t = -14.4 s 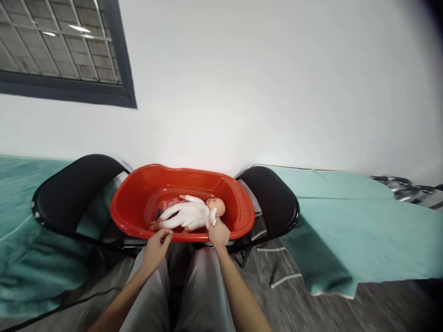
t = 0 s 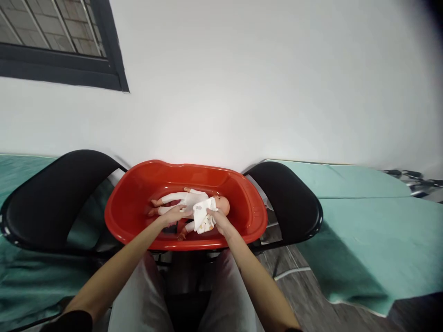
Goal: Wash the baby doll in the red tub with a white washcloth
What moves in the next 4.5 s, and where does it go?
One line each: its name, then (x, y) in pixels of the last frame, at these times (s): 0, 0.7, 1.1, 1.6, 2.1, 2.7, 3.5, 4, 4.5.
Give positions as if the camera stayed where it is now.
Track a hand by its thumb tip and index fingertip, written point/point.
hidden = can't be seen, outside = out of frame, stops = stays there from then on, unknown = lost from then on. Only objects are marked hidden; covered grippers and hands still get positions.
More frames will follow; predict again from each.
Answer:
white washcloth with cartoon print: (204, 216) (182, 297) (185, 280) (176, 283) (176, 283) (182, 280) (177, 278) (176, 276) (183, 297)
left hand: (192, 211)/(189, 207) (173, 294)/(178, 288) unknown
right hand: (204, 210)/(203, 207) (199, 273)/(178, 280) (192, 278)/(191, 268) (179, 304)/(175, 283) (181, 306)/(176, 287) (195, 275)/(190, 270) (182, 295)/(176, 283) (175, 305)/(171, 286) (194, 281)/(194, 263)

